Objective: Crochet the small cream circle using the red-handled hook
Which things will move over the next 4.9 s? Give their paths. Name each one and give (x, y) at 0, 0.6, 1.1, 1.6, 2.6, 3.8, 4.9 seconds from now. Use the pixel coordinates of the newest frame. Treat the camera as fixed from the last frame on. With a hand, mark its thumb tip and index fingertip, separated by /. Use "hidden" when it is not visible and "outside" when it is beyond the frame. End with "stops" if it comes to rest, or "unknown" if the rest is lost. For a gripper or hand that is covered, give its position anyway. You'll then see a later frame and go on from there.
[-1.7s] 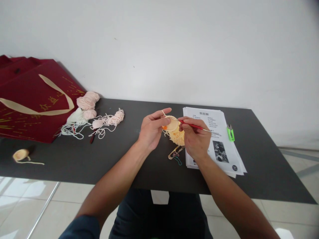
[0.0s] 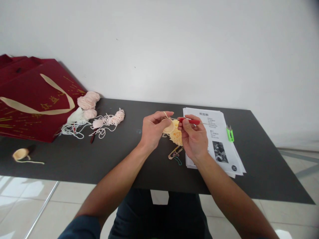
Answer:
red-handled crochet hook: (190, 121) (185, 135) (194, 121) (199, 123) (190, 122) (199, 125) (197, 126)
left hand: (173, 121)/(173, 114) (174, 117)/(169, 108) (175, 122)/(172, 109) (171, 122)/(172, 109) (176, 124)/(175, 120) (172, 122)/(170, 110) (170, 119)/(168, 111)
right hand: (184, 119)/(186, 117) (176, 132)/(176, 127) (186, 121)/(189, 120) (191, 122)/(194, 121) (186, 120)/(186, 119) (188, 124)/(193, 123) (187, 124)/(191, 124)

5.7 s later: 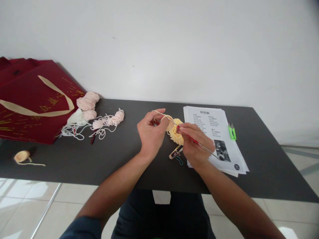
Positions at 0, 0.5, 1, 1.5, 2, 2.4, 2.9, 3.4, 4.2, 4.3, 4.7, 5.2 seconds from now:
red-handled crochet hook: (189, 137) (198, 125) (194, 121) (197, 128) (188, 135) (192, 130) (199, 129) (201, 120) (192, 127) (189, 133) (193, 122) (199, 123)
left hand: (166, 118)/(164, 110) (169, 120)/(167, 111) (171, 121)/(168, 111) (170, 120)/(167, 111) (171, 117)/(166, 108) (173, 118)/(170, 106) (170, 121)/(170, 109) (172, 122)/(174, 114) (175, 118)/(172, 108) (174, 117)/(170, 106) (173, 118)/(172, 108) (171, 122)/(173, 111)
right hand: (180, 132)/(180, 130) (188, 123)/(192, 122) (188, 118)/(190, 119) (186, 126)/(189, 125) (179, 131)/(177, 129) (182, 127)/(183, 125) (186, 126)/(189, 127) (190, 121)/(195, 120) (183, 125)/(184, 121) (180, 130)/(180, 126) (185, 122)/(186, 119) (189, 122)/(195, 121)

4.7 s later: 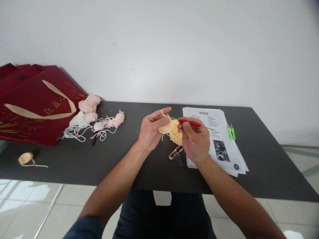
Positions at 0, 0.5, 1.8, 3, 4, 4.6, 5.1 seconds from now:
red-handled crochet hook: (190, 123) (196, 123) (188, 121) (192, 122) (194, 130) (193, 132) (194, 125)
left hand: (171, 119)/(170, 109) (169, 123)/(170, 112) (174, 124)/(172, 109) (171, 122)/(162, 103) (168, 120)/(160, 106) (166, 119)/(157, 108) (168, 120)/(160, 108)
right hand: (183, 123)/(184, 120) (186, 123)/(192, 122) (183, 120)/(185, 120) (186, 120)/(189, 122) (184, 127)/(188, 126) (184, 129)/(186, 128) (187, 123)/(190, 122)

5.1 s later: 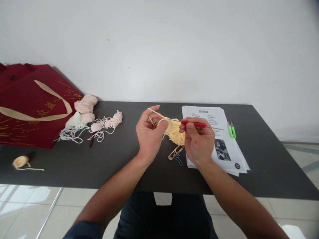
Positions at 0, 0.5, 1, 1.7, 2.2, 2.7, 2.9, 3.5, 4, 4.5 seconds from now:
red-handled crochet hook: (195, 124) (192, 122) (191, 122) (195, 122) (196, 127) (186, 139) (186, 138) (183, 136) (195, 121) (195, 129)
left hand: (167, 120)/(159, 108) (168, 122)/(156, 104) (167, 123)/(154, 103) (168, 123)/(152, 101) (167, 124)/(153, 101) (165, 120)/(153, 105) (164, 118)/(153, 106) (167, 117)/(156, 106) (172, 123)/(159, 104) (167, 123)/(153, 101)
right hand: (187, 122)/(190, 122) (187, 120)/(189, 120) (185, 121)/(188, 120) (188, 121)/(191, 121) (184, 126)/(189, 125) (177, 135)/(175, 133) (178, 133)/(177, 132) (176, 133)/(174, 131) (187, 121)/(189, 120) (184, 126)/(188, 127)

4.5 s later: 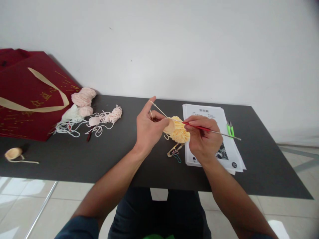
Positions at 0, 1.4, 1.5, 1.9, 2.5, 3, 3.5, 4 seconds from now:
red-handled crochet hook: (198, 127) (191, 117) (192, 117) (190, 125) (194, 118) (202, 117) (200, 120) (195, 117)
small cream crocheted circle: (168, 125) (169, 124) (169, 124) (170, 123) (170, 124) (168, 125) (161, 126) (164, 125)
left hand: (168, 120)/(155, 96) (173, 117)/(161, 96) (174, 118)/(159, 94) (174, 114)/(159, 96) (175, 118)/(161, 97) (174, 120)/(161, 97) (168, 123)/(168, 99) (172, 122)/(173, 107)
right hand: (186, 124)/(191, 124) (186, 114)/(187, 116) (187, 115)/(187, 116) (182, 123)/(181, 118) (188, 119)/(190, 117) (195, 117)/(199, 116) (193, 121)/(197, 119) (192, 117)/(195, 117)

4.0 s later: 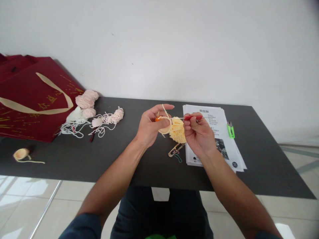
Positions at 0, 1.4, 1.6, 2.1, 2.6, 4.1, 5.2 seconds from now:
red-handled crochet hook: (193, 118) (198, 121) (198, 122) (186, 135) (195, 122) (190, 118) (200, 118)
small cream crocheted circle: (164, 125) (166, 124) (166, 124) (167, 121) (170, 122) (170, 123) (165, 124)
left hand: (172, 122)/(172, 108) (169, 118)/(164, 102) (169, 118)/(164, 102) (168, 114)/(159, 105) (172, 118)/(164, 102) (174, 119)/(169, 104) (172, 120)/(166, 99)
right hand: (191, 118)/(194, 117) (189, 120)/(194, 120) (189, 121)/(193, 120) (179, 132)/(178, 128) (186, 121)/(190, 119) (186, 116)/(187, 117) (194, 118)/(197, 117)

